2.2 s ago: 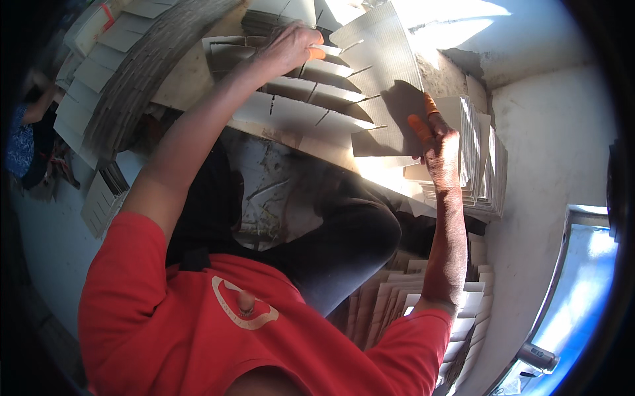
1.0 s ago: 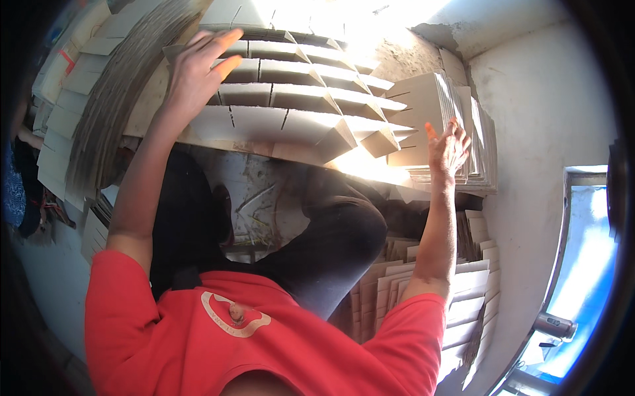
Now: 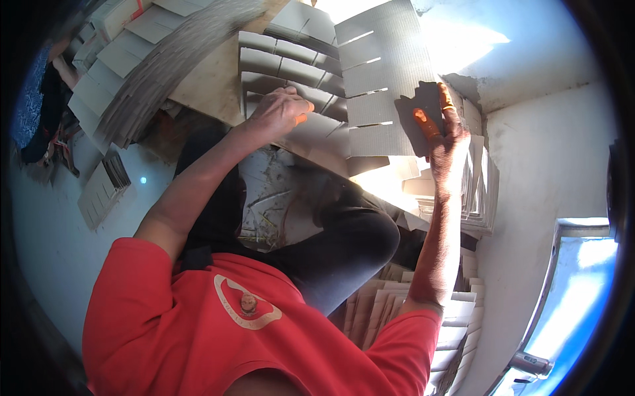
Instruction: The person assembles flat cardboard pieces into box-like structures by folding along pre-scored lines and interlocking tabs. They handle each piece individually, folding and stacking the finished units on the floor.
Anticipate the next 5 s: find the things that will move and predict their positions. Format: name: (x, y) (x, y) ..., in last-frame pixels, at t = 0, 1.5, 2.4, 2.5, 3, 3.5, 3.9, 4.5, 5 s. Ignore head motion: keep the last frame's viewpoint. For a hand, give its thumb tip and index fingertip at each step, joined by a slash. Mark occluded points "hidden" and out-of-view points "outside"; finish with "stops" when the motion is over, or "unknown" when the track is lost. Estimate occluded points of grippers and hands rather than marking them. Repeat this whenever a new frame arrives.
cardboard divider grid: (303, 99) (324, 98) (332, 103) (316, 98) (285, 95) (295, 97) (317, 97) (307, 108) (298, 112)
short slotted cardboard piece: (385, 79) (333, 109) (333, 109) (333, 109) hidden hidden hidden hidden hidden
short slotted cardboard piece: hidden (431, 146) (472, 90) (421, 72) (320, 53) (295, 65) (289, 84) hidden hidden
left hand: (303, 120)/(310, 107) (295, 115)/(303, 89) (267, 105)/(275, 83) (268, 106)/(275, 89) (266, 104)/(272, 104) (270, 102)/(278, 98) (274, 100)/(281, 92) (285, 91)/(312, 63) (288, 99)/(296, 93)
right hand: (426, 116)/(441, 87) (431, 142)/(439, 134) (481, 133)/(496, 121) (452, 111)/(472, 89) (359, 74)/(367, 43) (321, 77)/(324, 54) (301, 131)/(301, 97) (334, 106)/(347, 100) (352, 126)/(351, 125)

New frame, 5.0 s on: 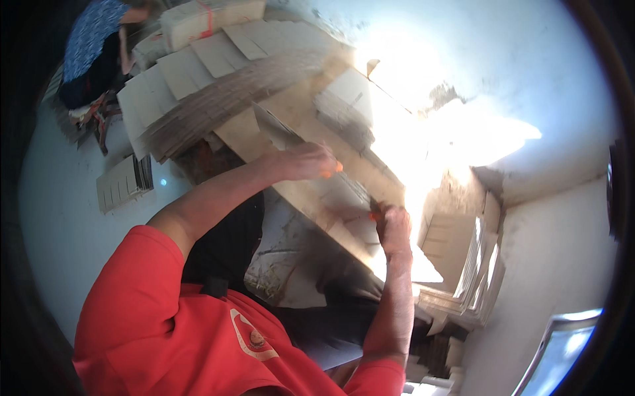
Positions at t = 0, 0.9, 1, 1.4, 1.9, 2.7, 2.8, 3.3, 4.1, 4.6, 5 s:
short slotted cardboard piece: (449, 252) (445, 247) (447, 250) (446, 252) (503, 242) (468, 211) (470, 212) (471, 210) (452, 202) stops
long slotted cardboard strip: (367, 104) (367, 104) (367, 104) (367, 104) (403, 130) (406, 142) (402, 147) (399, 161) (388, 193) (392, 199) (385, 210)
long slotted cardboard strip: hidden hidden hidden hidden hidden hidden hidden (401, 125) (387, 122) (388, 135) (382, 159)
left hand: (327, 174)/(336, 170) (217, 77)/(216, 75) (227, 78)/(229, 68) (330, 143)/(335, 132) (395, 149)/(407, 137) (412, 167)/(414, 161) (410, 173)/(415, 167) (404, 191)/(413, 184) (403, 154)/(408, 140) (406, 176)/(413, 171) (402, 196)/(409, 193)
right hand: (378, 214)/(378, 212) (460, 256)/(460, 255) (461, 265)/(466, 264) (453, 270)/(466, 275) (486, 274)/(485, 284) (435, 239)/(437, 240) (433, 239)/(435, 240) (431, 235)/(432, 234) (415, 230)/(415, 227) (415, 229)/(411, 232) (414, 228)/(412, 233)

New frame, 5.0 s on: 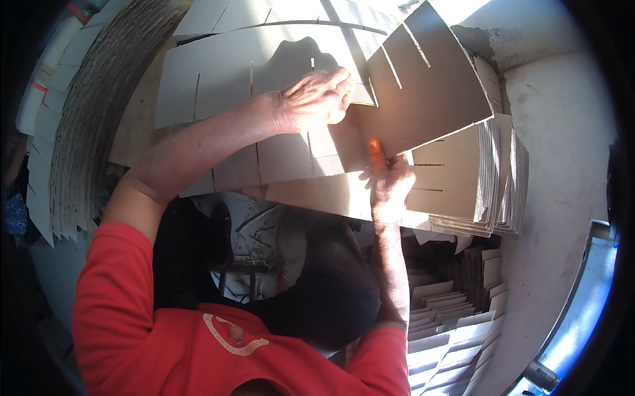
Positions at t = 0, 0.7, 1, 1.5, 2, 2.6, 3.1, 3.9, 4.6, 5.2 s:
short slotted cardboard piece: (427, 87) (419, 91) (418, 87) (414, 95) (410, 95) (413, 97) (420, 93) (416, 94) (417, 87) (428, 75)
long slotted cardboard strip: (278, 163) (272, 175) (272, 175) hidden hidden hidden hidden hidden hidden hidden
long slotted cardboard strip: (258, 74) (246, 93) (240, 90) (250, 136) (277, 132) (287, 131) (277, 159) hidden hidden hidden
long slotted cardboard strip: (283, 12) (283, 12) (283, 12) (283, 12) (273, 19) (258, 35) (265, 63) (288, 124) (288, 137) (265, 196)
long slotted cardboard strip: hidden hidden hidden hidden hidden hidden (277, 5) (271, 21) (265, 34) (241, 78)
left hand: (340, 102)/(348, 95) (332, 117)/(343, 102) (331, 111)/(346, 101) (354, 172)/(359, 137) (323, 50)/(323, 44) (334, 49)/(344, 32) (347, 120)/(360, 101) (322, 35)/(322, 35) (350, 65)/(349, 55) (341, 105)/(372, 87)
right hand: (375, 145)/(380, 149) (410, 145)/(411, 140) (410, 145)/(410, 136) (406, 145)/(411, 135) (399, 147)/(404, 137) (399, 149)/(404, 138) (409, 143)/(414, 138) (410, 146)/(414, 141) (402, 147)/(425, 133) (408, 135)/(445, 96)

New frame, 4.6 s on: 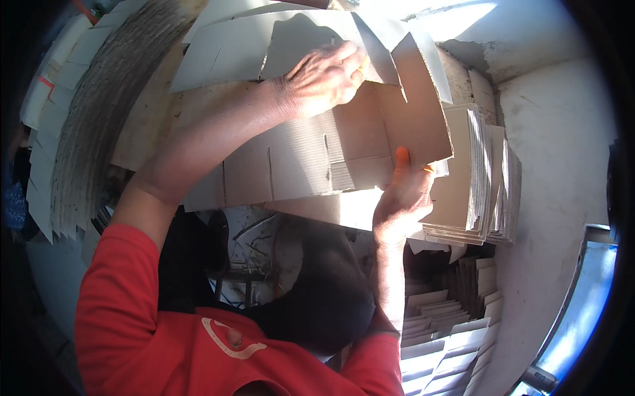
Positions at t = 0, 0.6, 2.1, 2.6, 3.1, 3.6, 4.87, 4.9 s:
short slotted cardboard piece: (417, 104) (428, 94) hidden hidden hidden hidden hidden hidden
long slotted cardboard strip: (303, 148) (284, 202) hidden hidden hidden hidden hidden hidden
long slotted cardboard strip: (278, 48) (259, 91) hidden hidden hidden hidden hidden hidden
cardboard divider grid: hidden hidden (284, 119) (232, 177) (232, 177) (232, 177) (258, 150) (258, 152)
short slotted cardboard piece: (451, 173) (451, 173) (452, 141) (468, 145) (494, 163) (543, 116) (442, 97) (439, 103)
left hand: (355, 82)/(354, 72) (347, 120)/(377, 104) (405, 121)/(406, 101) (236, 250)/(232, 230) (180, 244)/(154, 207) (183, 217)/(164, 180) (255, 168)/(256, 160) (254, 171)/(255, 162)
right hand: (401, 160)/(424, 147) (408, 149)/(443, 114) (450, 187)/(479, 175) (459, 175)/(484, 161) (454, 147)/(505, 123) (533, 175)/(546, 128) (497, 214)/(522, 168) (491, 217)/(521, 167)

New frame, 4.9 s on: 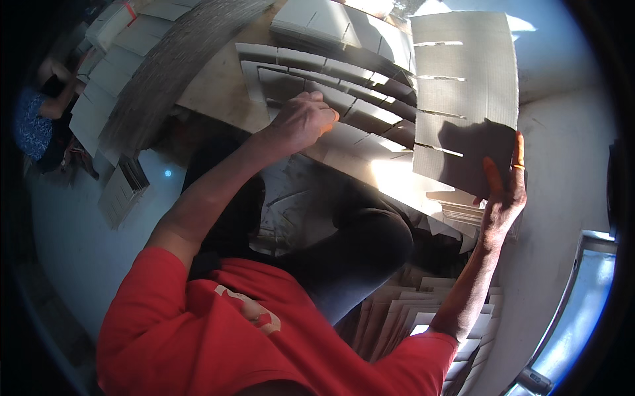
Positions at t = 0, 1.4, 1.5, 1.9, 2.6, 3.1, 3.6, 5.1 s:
cardboard divider grid: (337, 111) (335, 113) (337, 114) (338, 116) (333, 111) (328, 110) (326, 109) (360, 123)
short slotted cardboard piece: (464, 99) (453, 117) (456, 117) (454, 117) (439, 115) (427, 114) (410, 110) (398, 136)
short slotted cardboard piece: hidden hidden hidden hidden hidden hidden (471, 145) (503, 143)
left hand: (329, 126)/(332, 118) (346, 112)/(342, 112) (347, 111)/(343, 112) (353, 126)/(355, 113) (350, 125)/(360, 106) (344, 66)/(343, 57) (339, 61)/(336, 60) (311, 107)/(314, 79)
right hand: (499, 172)/(516, 137) (481, 172)/(498, 134) (482, 171)/(501, 134) (479, 166)/(498, 133) (471, 176)/(484, 134) (461, 172)/(467, 133) (445, 164)/(441, 132) (503, 185)/(512, 182)

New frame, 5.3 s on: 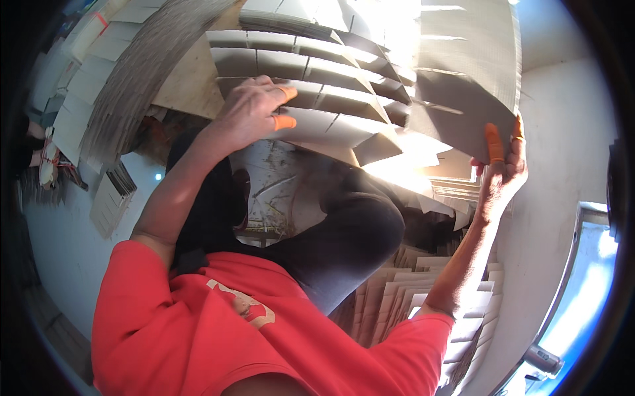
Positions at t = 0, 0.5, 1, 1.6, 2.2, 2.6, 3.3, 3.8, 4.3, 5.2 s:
cardboard divider grid: (317, 94) (295, 90) (296, 89) (313, 89) (339, 97) (334, 97) (323, 96) (271, 92) (266, 94) (307, 86)
short slotted cardboard piece: (466, 74) (360, 61) (348, 64) (330, 70) (334, 100) (334, 100) (334, 100) hidden hidden hidden
short slotted cardboard piece: hidden hidden hidden (446, 123) (451, 130) (448, 127) (515, 101) (279, 48) (258, 56) (264, 85)
left hand: (289, 117)/(294, 91) (293, 118)/(296, 111) (296, 114)/(300, 108) (294, 112)/(297, 107) (273, 118)/(280, 92) (261, 115)/(265, 89) (254, 118)/(254, 92) (254, 115)/(254, 107) (257, 110)/(258, 108) (266, 113)/(269, 105)
right hand: (493, 134)/(508, 114) (411, 110)/(423, 67) (391, 99)/(397, 59) (364, 106)/(360, 62) (457, 149)/(478, 143) (454, 153)/(471, 149) (516, 133)/(528, 129) (363, 56)/(380, 45) (331, 55)/(330, 30) (304, 95)/(296, 93)

